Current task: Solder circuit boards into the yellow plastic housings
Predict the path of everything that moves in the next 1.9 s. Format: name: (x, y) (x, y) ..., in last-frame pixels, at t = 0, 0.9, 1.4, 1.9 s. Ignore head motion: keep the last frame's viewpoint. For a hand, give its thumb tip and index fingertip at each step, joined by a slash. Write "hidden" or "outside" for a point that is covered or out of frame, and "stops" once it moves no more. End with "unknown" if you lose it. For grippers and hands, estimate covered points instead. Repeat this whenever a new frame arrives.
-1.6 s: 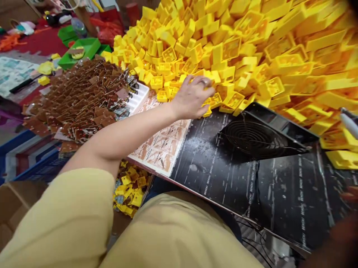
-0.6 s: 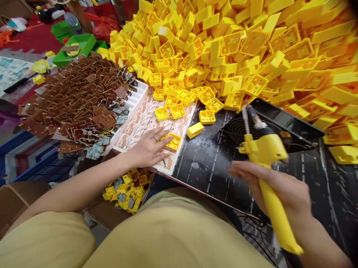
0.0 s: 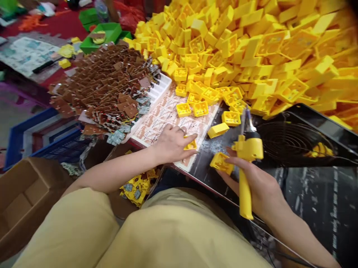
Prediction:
yellow soldering gun: (247, 158) (221, 155) (229, 155) (230, 154)
yellow plastic housing: (222, 163) (206, 159) (208, 158) (211, 158)
brown and green circuit board: hidden hidden (188, 110) (189, 123)
brown circuit board: hidden hidden (182, 118) (184, 130)
left hand: (198, 155)/(196, 136) (140, 85)/(139, 86) (186, 103)/(188, 104) (187, 128)/(190, 120)
right hand: (221, 170)/(223, 160) (206, 166)/(208, 160) (207, 165)/(210, 157) (209, 165)/(213, 157)

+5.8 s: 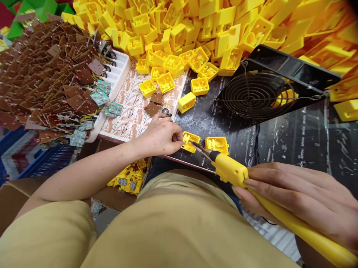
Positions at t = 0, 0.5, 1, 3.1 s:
yellow soldering gun: (239, 176) (248, 170) (257, 165) hidden
right hand: (239, 183)/(248, 188) (249, 175)/(267, 153) (255, 177)/(264, 157) unknown

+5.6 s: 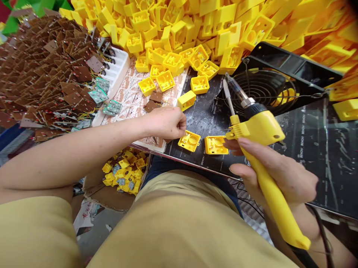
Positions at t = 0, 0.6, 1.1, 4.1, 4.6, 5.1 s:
yellow soldering gun: hidden (212, 129) (212, 126) hidden (273, 149) (264, 143)
left hand: (180, 134)/(179, 136) (178, 135)/(177, 135) (179, 139)/(180, 135) (179, 133)/(175, 137) (179, 135)/(177, 137) (189, 149)/(195, 131)

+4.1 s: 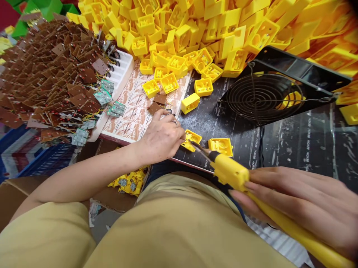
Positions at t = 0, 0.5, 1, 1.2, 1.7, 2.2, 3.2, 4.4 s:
yellow soldering gun: hidden (280, 153) (269, 146) (244, 135) (226, 135) (228, 133) (227, 135) (248, 176)
yellow plastic housing: (192, 140) (191, 141) (191, 141) (178, 152) hidden hidden hidden hidden
yellow plastic housing: (220, 147) (220, 147) (220, 147) (219, 148) (199, 145) (201, 144) (196, 149) (190, 145)
brown and green circuit board: (161, 98) (161, 98) (161, 98) (161, 98) (161, 98) (157, 102) (169, 110) (169, 110)
left hand: (183, 135)/(178, 139) (182, 137)/(180, 139) (193, 151)/(199, 133) (176, 164)/(183, 153) (161, 98)/(164, 99) (160, 91)/(160, 86) (169, 134)/(166, 128) (182, 137)/(181, 140)

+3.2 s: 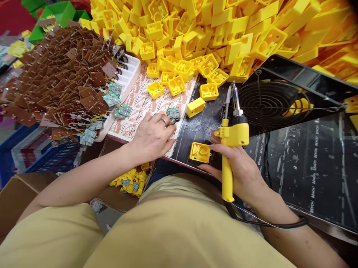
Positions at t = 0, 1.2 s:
yellow soldering gun: (232, 140) (253, 182)
left hand: (173, 137)/(171, 131) (186, 140)/(185, 143)
right hand: (202, 164)/(208, 148) (244, 192)/(255, 182)

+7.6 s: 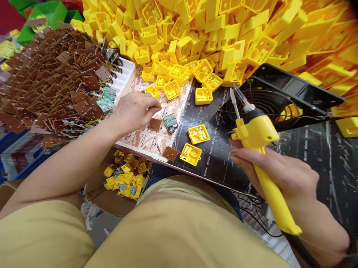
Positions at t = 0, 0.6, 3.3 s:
yellow soldering gun: (257, 141) (211, 113) (238, 178)
yellow plastic housing: (199, 134) (200, 132) (195, 141)
brown and green circuit board: (170, 120) (164, 115) hidden
left hand: (159, 106)/(161, 109) (165, 111)/(167, 104) (183, 139)/(183, 143)
right hand: (233, 155)/(232, 148) (194, 140)/(200, 122) (238, 190)/(245, 189)

